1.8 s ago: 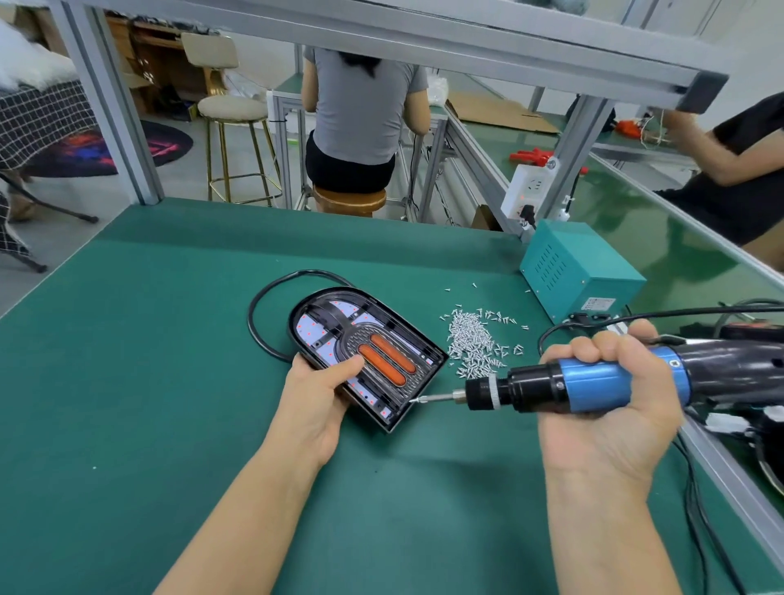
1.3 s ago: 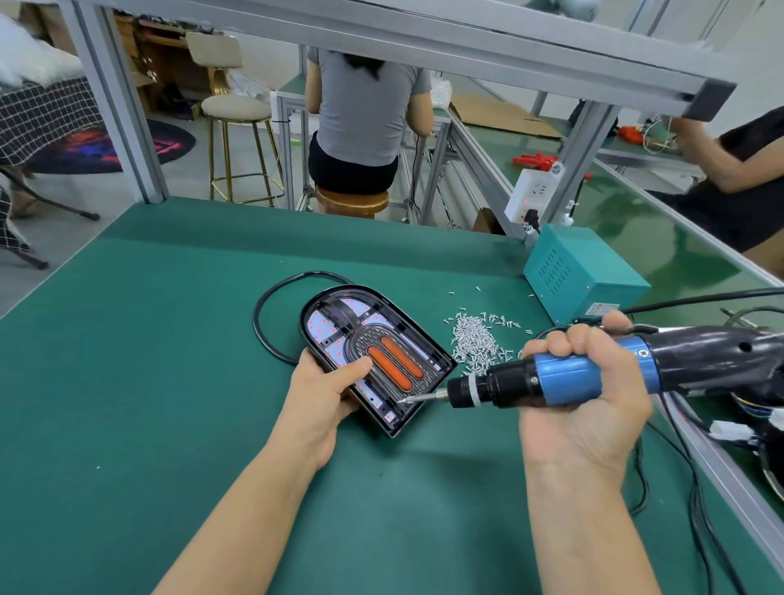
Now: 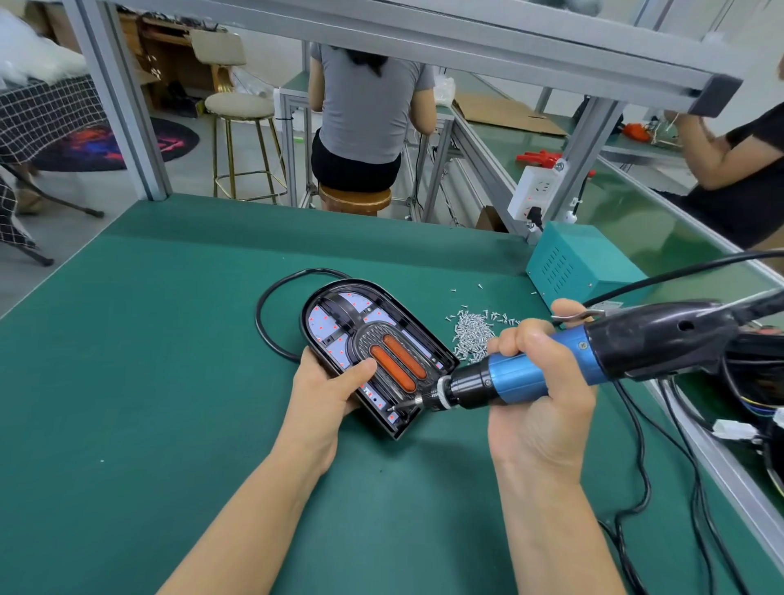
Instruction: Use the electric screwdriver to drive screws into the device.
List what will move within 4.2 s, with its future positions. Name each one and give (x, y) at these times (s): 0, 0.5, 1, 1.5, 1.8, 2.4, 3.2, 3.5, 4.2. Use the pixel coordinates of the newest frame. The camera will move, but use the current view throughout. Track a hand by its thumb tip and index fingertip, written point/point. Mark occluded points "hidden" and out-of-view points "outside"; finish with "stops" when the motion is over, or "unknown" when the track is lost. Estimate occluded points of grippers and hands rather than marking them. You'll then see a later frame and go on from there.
blue and black electric screwdriver: (545, 367) (519, 369) (520, 369) (512, 367) (512, 370) (514, 373) (450, 305) (446, 314) (661, 342)
right hand: (518, 335)/(554, 310) (489, 347)/(524, 309) (490, 350)/(518, 317) (481, 343)/(512, 317) (479, 351)/(510, 327) (485, 348)/(514, 318) (408, 292)/(419, 267) (396, 304)/(406, 266) (625, 301)/(672, 279)

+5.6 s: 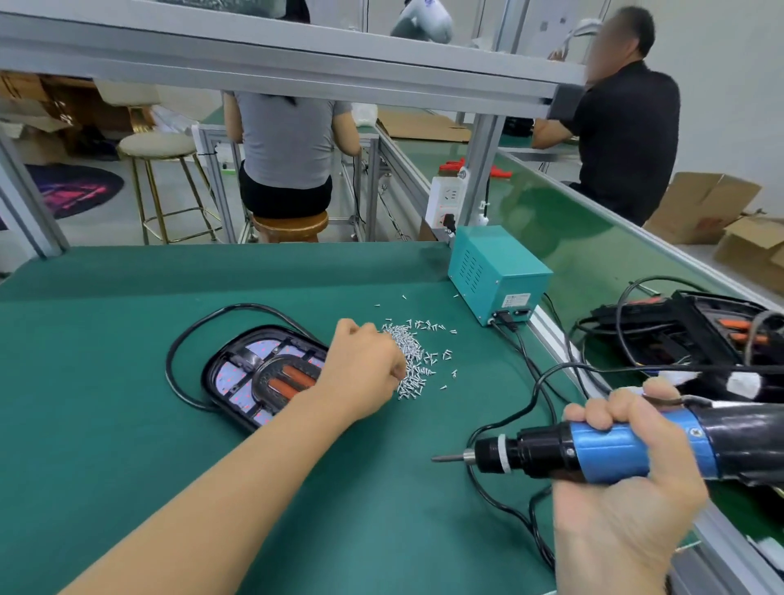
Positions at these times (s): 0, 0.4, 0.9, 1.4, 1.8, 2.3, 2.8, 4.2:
black arched lamp device with orange strips: (272, 378) (272, 378) (272, 378) (272, 378) (272, 378) (294, 387) (296, 386) (284, 370)
blue and black electric screwdriver: (639, 447) (650, 454) (610, 442) (585, 428) (577, 422) (562, 400) (501, 342) (613, 420)
left hand: (396, 365)/(403, 370) (374, 373)/(390, 381) (378, 366)/(390, 371) (368, 378)/(389, 387) (373, 382)/(387, 388) (241, 334)/(225, 312) (218, 367)/(219, 383) (372, 373)/(380, 384)
right hand: (623, 407)/(663, 393) (631, 415)/(672, 399) (571, 396)/(596, 380) (554, 388)/(584, 370) (553, 388)/(583, 366) (545, 368)/(571, 350) (471, 317)/(488, 292) (588, 386)/(626, 366)

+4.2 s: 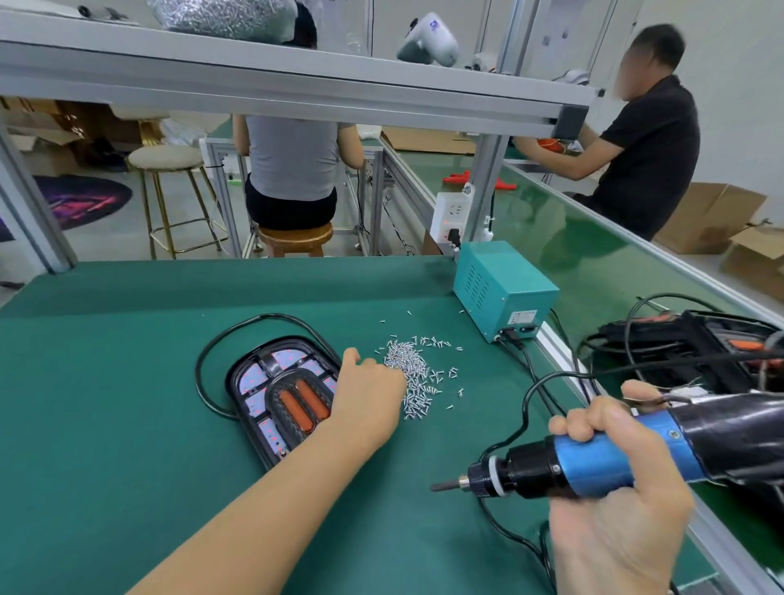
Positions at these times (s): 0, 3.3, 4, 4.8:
blue and black electric screwdriver: (625, 453) hidden (531, 388) (500, 381)

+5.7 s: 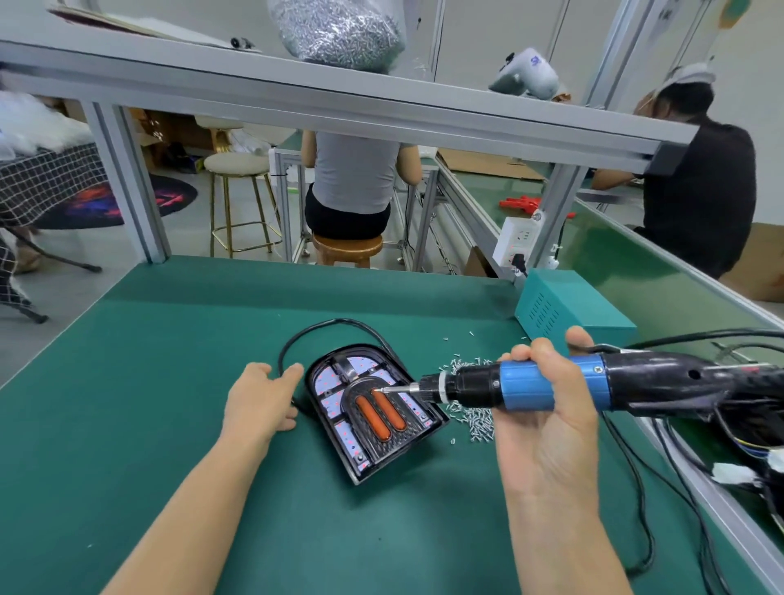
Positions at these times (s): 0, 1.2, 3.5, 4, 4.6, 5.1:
black arched lamp device with orange strips: (374, 407) (356, 421) (352, 430) (345, 430) stops
blue and black electric screwdriver: (554, 383) (521, 378) hidden hidden (428, 357) (414, 348)
small silver screw: (379, 390) (351, 390) hidden hidden hidden hidden
left hand: (297, 364)/(268, 363) (316, 371)/(337, 364) (309, 362)/(344, 359) (307, 365)/(341, 362) (305, 368)/(336, 374) (306, 367)/(334, 376)
right hand: (525, 348)/(569, 327) (495, 343)/(538, 324) unknown

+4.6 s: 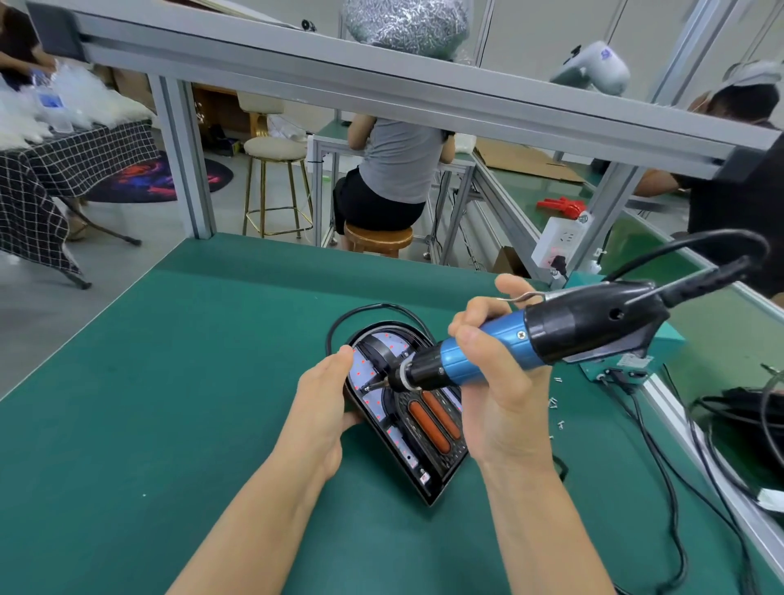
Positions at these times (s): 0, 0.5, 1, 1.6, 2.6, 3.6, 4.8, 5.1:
black arched lamp device with orange strips: (409, 411) (410, 409) (410, 410) (409, 407) (412, 410) (394, 396) (395, 394) (395, 389)
blue and black electric screwdriver: (490, 347) (478, 337) (476, 341) (486, 341) (565, 369) (757, 476) (645, 420) (617, 446)
left hand: (351, 349)/(380, 358) (352, 349)/(377, 361) (351, 350)/(380, 359) (354, 349)/(383, 356) (366, 391)/(374, 368) (350, 362)/(353, 329) (371, 375)/(340, 397) (378, 365)/(328, 376)
right hand: (452, 331)/(489, 294) (437, 325)/(479, 302) (435, 335)/(467, 299) (448, 335)/(478, 305) (519, 346)/(569, 323) (734, 433)/(772, 434) (589, 394)/(633, 427) (573, 417)/(614, 437)

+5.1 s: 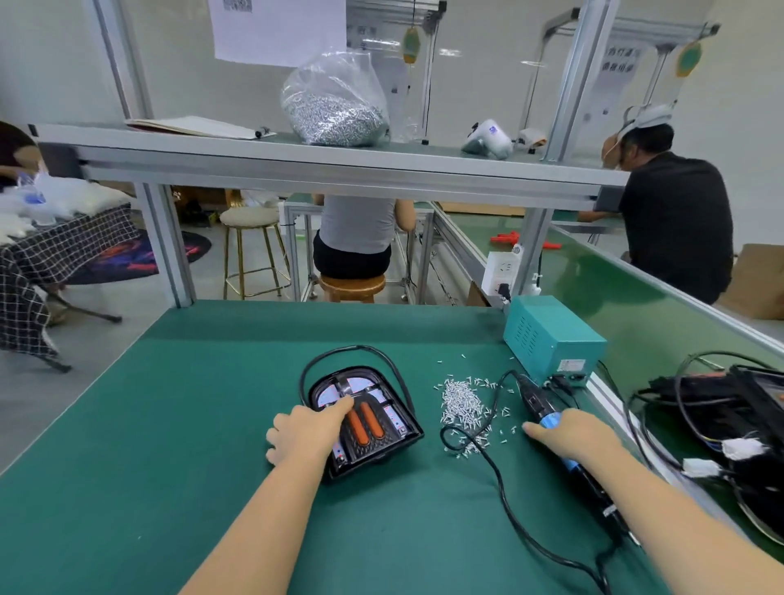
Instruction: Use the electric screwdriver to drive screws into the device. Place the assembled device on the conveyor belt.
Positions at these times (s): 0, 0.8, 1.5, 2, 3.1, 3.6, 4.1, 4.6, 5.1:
black arched lamp device with orange strips: (364, 417) (363, 417) (361, 414) (387, 377) (662, 313) outside outside outside outside
blue and black electric screwdriver: (559, 439) (555, 428) (552, 418) stops
left hand: (346, 396)/(304, 415) (323, 405)/(305, 419) (312, 416)/(301, 426) (340, 349)/(341, 356) (601, 249)/(644, 293) outside outside outside (684, 362)/(701, 371)
right hand: (524, 420)/(561, 433) (478, 355)/(478, 359) (400, 381)/(392, 382) (417, 360)/(408, 339) (716, 312)/(705, 291) outside outside outside outside

